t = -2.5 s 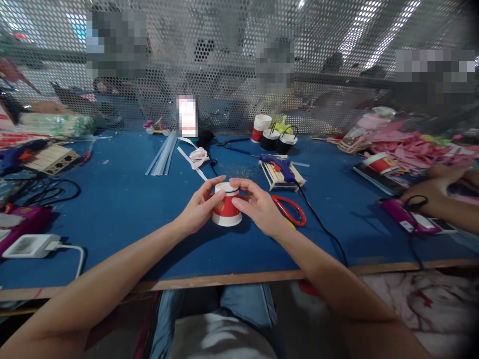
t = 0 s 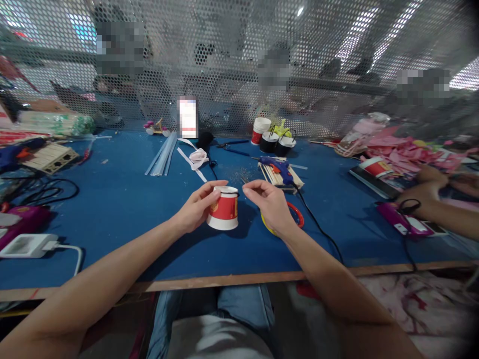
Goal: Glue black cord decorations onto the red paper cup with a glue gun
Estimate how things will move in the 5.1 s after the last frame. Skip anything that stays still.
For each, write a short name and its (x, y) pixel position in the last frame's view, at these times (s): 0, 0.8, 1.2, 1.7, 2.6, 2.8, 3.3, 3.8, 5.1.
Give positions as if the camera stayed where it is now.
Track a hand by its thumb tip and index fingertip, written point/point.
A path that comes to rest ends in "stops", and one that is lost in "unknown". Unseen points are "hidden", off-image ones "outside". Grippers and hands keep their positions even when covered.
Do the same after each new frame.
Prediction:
red and white paper cup: (224, 207) (225, 212) (226, 207) (220, 195) (217, 193) (216, 193) (212, 188) stops
blue hot glue gun: (281, 168) (281, 168) (281, 168) (281, 168) (280, 156) (293, 147) (275, 171) (271, 183) (271, 183)
left hand: (221, 191)/(227, 184) (223, 193)/(229, 188) (231, 207)/(231, 189) (224, 195)/(221, 185) (219, 193)/(214, 182) (217, 189)/(211, 182) (214, 183)/(211, 171) stops
right hand: (245, 189)/(245, 188) (240, 195)/(235, 195) (242, 191)/(239, 193) (270, 166)/(265, 172) (281, 167)/(284, 163) (282, 163)/(288, 163) (264, 185)/(263, 184) (259, 195)/(262, 199) (260, 196)/(264, 202)

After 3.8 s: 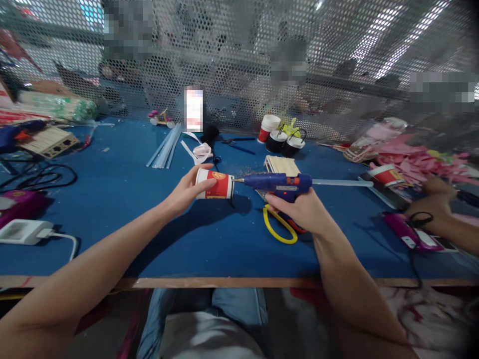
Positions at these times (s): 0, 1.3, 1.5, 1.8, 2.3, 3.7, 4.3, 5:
right hand: (266, 197)/(268, 201) (266, 198)/(270, 204) (266, 197)/(268, 202) (268, 192)/(268, 197) (266, 195)/(268, 201) (268, 193)/(268, 196) (268, 194)/(269, 199) (260, 197)/(261, 192)

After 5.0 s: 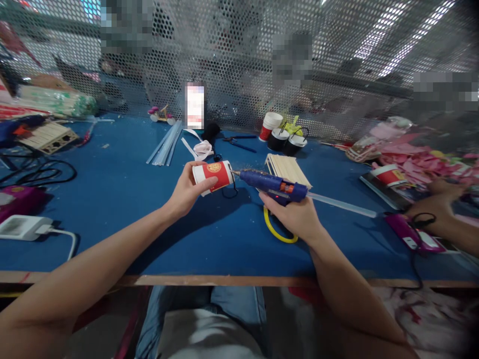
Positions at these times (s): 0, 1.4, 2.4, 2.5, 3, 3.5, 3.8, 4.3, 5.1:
right hand: (261, 196)/(262, 191) (265, 195)/(260, 192) (268, 199)/(257, 196) (268, 200)/(257, 195) (266, 199)/(261, 192) (265, 201)/(259, 198) (267, 200)/(260, 194) (268, 201)/(258, 195) (264, 199)/(264, 204)

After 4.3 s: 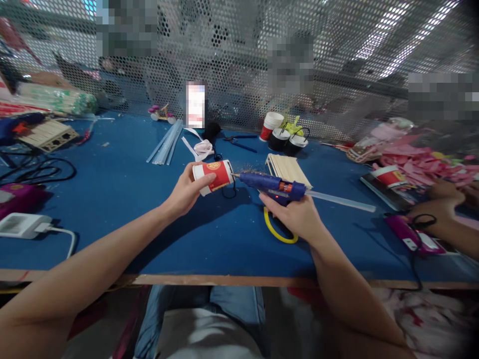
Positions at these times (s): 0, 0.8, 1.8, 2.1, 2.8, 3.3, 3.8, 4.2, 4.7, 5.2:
left hand: (215, 174)/(208, 167) (214, 171)/(209, 167) (218, 183)/(209, 167) stops
right hand: (268, 201)/(258, 196) (264, 199)/(264, 204) (264, 195)/(269, 203) (265, 196)/(269, 202) (266, 198)/(265, 199) (269, 199)/(265, 190) (269, 198)/(266, 186) (269, 199)/(264, 186) (270, 201)/(264, 189) (271, 200)/(261, 194)

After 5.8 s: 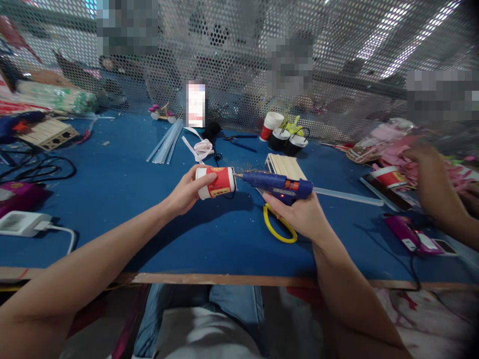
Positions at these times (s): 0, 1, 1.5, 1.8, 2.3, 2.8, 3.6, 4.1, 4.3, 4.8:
red and white paper cup: (216, 182) (216, 184) (214, 182) (214, 179) (226, 186) (230, 186) (223, 181) stops
blue hot glue gun: (281, 185) (281, 183) (281, 184) (284, 183) (288, 171) (283, 177) (269, 179) stops
black cord: (234, 184) (236, 185) (232, 184) (230, 178) (234, 175) (233, 181) (226, 173) stops
left hand: (217, 175)/(215, 171) (218, 177)/(216, 171) (215, 171)/(217, 170) (211, 166)/(222, 169) (229, 193)/(233, 181) (237, 197)/(234, 176) (228, 189)/(227, 172) stops
right hand: (265, 198)/(267, 202) (266, 195)/(271, 205) (265, 199)/(266, 201) (268, 197)/(269, 202) (270, 181)/(266, 179) (265, 189)/(261, 187) (254, 190)/(256, 201) stops

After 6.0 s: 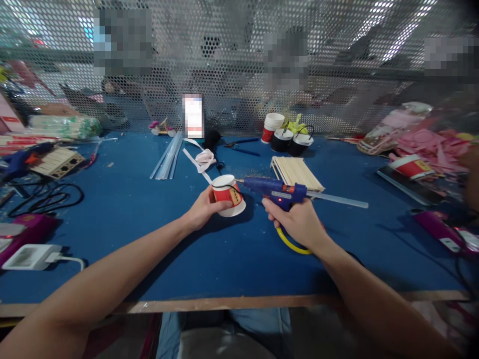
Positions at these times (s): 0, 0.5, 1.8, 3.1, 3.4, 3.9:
red and white paper cup: (228, 195) (228, 195) (229, 198) (233, 210) (234, 211) (235, 214)
blue hot glue gun: (277, 189) (277, 187) (298, 171) stops
black cord: (230, 186) (229, 186) (233, 189) (239, 198) (240, 199) (242, 201)
left hand: (233, 203)/(231, 185) (232, 204)/(230, 186) (234, 206)/(233, 185) (240, 213)/(238, 197) (241, 215)/(239, 199) (241, 217)/(242, 202)
right hand: (264, 201)/(269, 213) (263, 200)/(268, 208) (248, 199)/(251, 191) (257, 198)/(256, 201) stops

